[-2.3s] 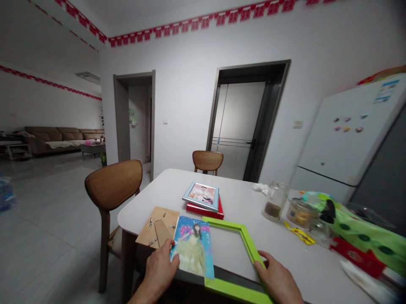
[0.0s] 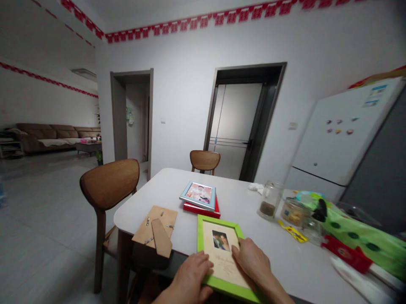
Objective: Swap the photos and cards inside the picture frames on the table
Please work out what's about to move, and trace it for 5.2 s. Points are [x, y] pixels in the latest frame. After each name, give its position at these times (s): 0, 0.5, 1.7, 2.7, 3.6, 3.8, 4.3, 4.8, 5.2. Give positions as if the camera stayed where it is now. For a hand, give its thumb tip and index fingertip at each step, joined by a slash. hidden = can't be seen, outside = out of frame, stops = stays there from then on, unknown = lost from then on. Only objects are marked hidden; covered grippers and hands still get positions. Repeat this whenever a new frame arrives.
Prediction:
green picture frame: [225, 255] [227, 255] [217, 246] [213, 246] [211, 246] [211, 245] [210, 247] [211, 248] [212, 251]
brown backing board with stand: [156, 230] [159, 229] [217, 245] [213, 245] [212, 245] [212, 244] [209, 243] [209, 245] [209, 250]
left hand: [205, 294]/[212, 268] [142, 246]/[148, 229] [212, 291]/[214, 264] [204, 288]/[204, 265] [202, 281]/[202, 259] [202, 281]/[203, 262] [202, 286]/[202, 259] [202, 288]/[203, 263] [201, 292]/[203, 265]
right hand: [236, 244]/[238, 246] [168, 242]/[171, 230] [232, 264]/[226, 253] [217, 292]/[209, 269] [228, 242]/[223, 243] [228, 240]/[223, 243] [203, 237]/[202, 243] unknown

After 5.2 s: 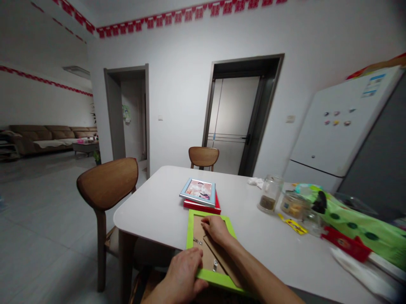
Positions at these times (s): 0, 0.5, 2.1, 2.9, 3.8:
green picture frame: [214, 248] [214, 254] [234, 215] [261, 225] [265, 234]
photo of girl in yellow dress with cream card: hidden hidden hidden [261, 225] [264, 233]
left hand: [205, 290]/[205, 263] [205, 297]/[205, 261] [254, 239]/[244, 229] [263, 243]/[251, 231] [211, 213]/[205, 207]
right hand: [204, 223]/[202, 224] [208, 220]/[206, 221] [241, 241]/[231, 236] [298, 241]/[295, 232] [226, 211]/[226, 207]

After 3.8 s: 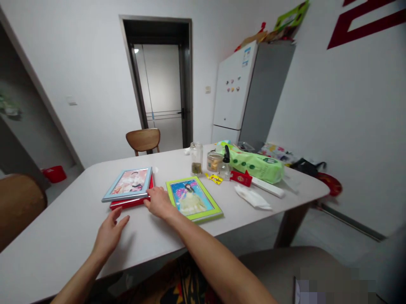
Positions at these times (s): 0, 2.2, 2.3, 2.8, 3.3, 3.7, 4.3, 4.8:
light blue picture frame: [130, 182] [117, 252] [125, 251] [127, 252] [130, 248] [118, 255] stops
brown backing board with stand: hidden [109, 256] [111, 260] [108, 264] [111, 260] [98, 264] [99, 261] [103, 264]
left hand: [125, 213]/[122, 206] outside/[62, 295] outside/[67, 288] outside/[78, 286] outside/[96, 288] stops
right hand: [143, 200]/[145, 194] [140, 228]/[139, 222] [143, 227]/[142, 224] [143, 232]/[147, 226] [143, 227]/[142, 232] [120, 280]/[113, 283] [102, 270]/[99, 264] [110, 232]/[114, 228]

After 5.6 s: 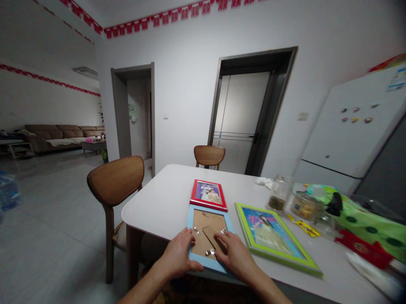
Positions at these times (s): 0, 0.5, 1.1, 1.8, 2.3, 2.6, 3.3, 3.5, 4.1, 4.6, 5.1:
light blue picture frame: [211, 236] [217, 260] [215, 241] [218, 240] [218, 246] [218, 248] [217, 256] [217, 256] [218, 248] [217, 246] [218, 244]
brown backing board with stand: [209, 233] [202, 218] [164, 221] stops
pink portrait photo with cream card: hidden hidden [214, 237] [198, 221] [185, 231] [184, 233] [205, 223] [217, 234] [219, 241] stops
left hand: [200, 275]/[196, 242] [190, 222]/[190, 213] [155, 217]/[153, 208] [190, 221]/[193, 206] [170, 238]/[168, 228] [177, 261]/[184, 236] [191, 221]/[195, 218] [196, 234]/[188, 222] [209, 293]/[205, 245] [191, 268]/[192, 236] [156, 238]/[158, 223]
right hand: [220, 251]/[215, 238] [211, 229]/[208, 219] [236, 242]/[236, 227] [235, 235]/[238, 223] [238, 245]/[239, 237] [238, 247]/[238, 244] [218, 225]/[214, 221] [229, 227]/[225, 219] [230, 228]/[224, 225] [224, 231]/[229, 226] [170, 236]/[171, 224]

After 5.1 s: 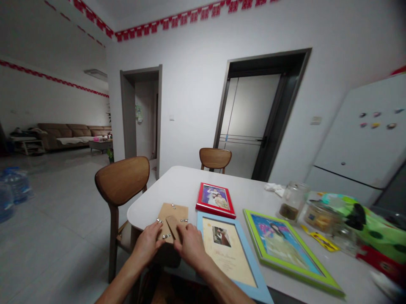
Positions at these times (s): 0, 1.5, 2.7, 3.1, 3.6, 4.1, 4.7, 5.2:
light blue picture frame: [227, 252] [220, 246] [221, 248] [220, 247] [221, 252] [223, 254] [230, 228] [290, 236]
brown backing board with stand: [172, 223] [227, 246] [224, 244] [221, 243] [220, 249] [223, 251] [230, 210] hidden
pink portrait photo with cream card: [226, 249] hidden hidden hidden hidden hidden [233, 225] [290, 234]
left hand: [161, 241]/[164, 226] [212, 284]/[210, 267] [211, 284]/[209, 266] [209, 286]/[208, 266] [210, 290]/[208, 266] outside/[218, 267] [241, 240]/[234, 231] [274, 259]/[270, 246]
right hand: [176, 240]/[177, 228] [225, 286]/[216, 271] [205, 241]/[200, 239] [204, 238]/[202, 241] [213, 220]/[213, 224] [216, 215]/[217, 220] [241, 239]/[233, 231] [314, 239]/[312, 227]

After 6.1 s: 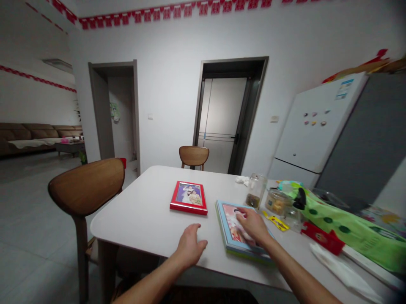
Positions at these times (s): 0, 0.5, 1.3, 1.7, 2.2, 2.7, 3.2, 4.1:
pink portrait photo with cream card: [240, 226] [247, 230] stops
red picture frame with purple photo: [189, 195] [188, 196] [179, 232] [185, 249] [187, 250] stops
left hand: [204, 243]/[200, 226] [177, 211]/[176, 201] [177, 220]/[183, 214] [166, 246]/[169, 227] [167, 250]/[166, 228] [165, 247]/[167, 227] [166, 248]/[167, 226] [168, 245]/[172, 226]
right hand: [236, 215]/[234, 209] [201, 202]/[203, 200] [188, 260]/[178, 236] [169, 283]/[156, 260] [177, 260]/[172, 252] [203, 242]/[199, 246] [179, 237]/[177, 237] [182, 231]/[179, 225]

